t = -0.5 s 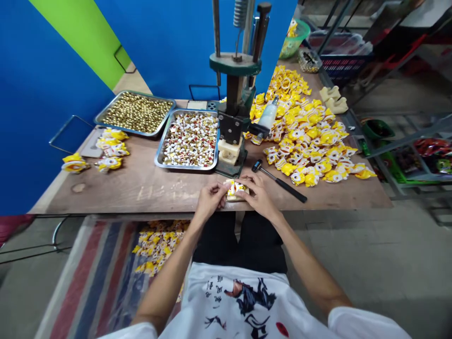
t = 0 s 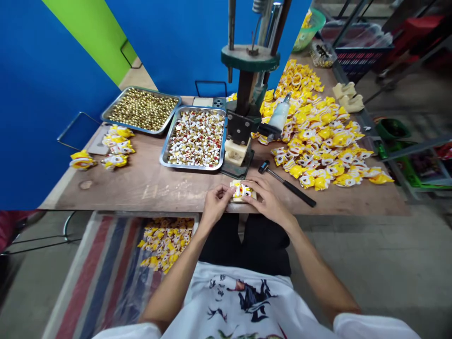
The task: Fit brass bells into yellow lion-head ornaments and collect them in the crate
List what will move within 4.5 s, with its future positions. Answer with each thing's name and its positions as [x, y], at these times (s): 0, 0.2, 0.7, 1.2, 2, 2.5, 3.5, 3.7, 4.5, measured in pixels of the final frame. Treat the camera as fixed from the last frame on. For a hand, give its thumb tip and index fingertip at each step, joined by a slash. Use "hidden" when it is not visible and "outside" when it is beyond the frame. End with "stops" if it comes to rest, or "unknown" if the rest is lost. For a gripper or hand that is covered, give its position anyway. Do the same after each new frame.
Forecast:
left hand: [237, 188]/[234, 197] [237, 188]/[232, 196] [201, 157]/[202, 159] [213, 156]/[210, 161] [239, 185]/[233, 188] [237, 183]/[229, 186] [242, 186]/[231, 189] [202, 161]/[200, 160] [165, 126]/[160, 124]
right hand: [244, 197]/[239, 183] [245, 196]/[241, 181] [254, 193]/[249, 182] [247, 177]/[243, 167] [239, 184]/[238, 183] [251, 174]/[246, 172] [283, 187]/[274, 168] [286, 190]/[274, 173] [280, 188]/[272, 171]

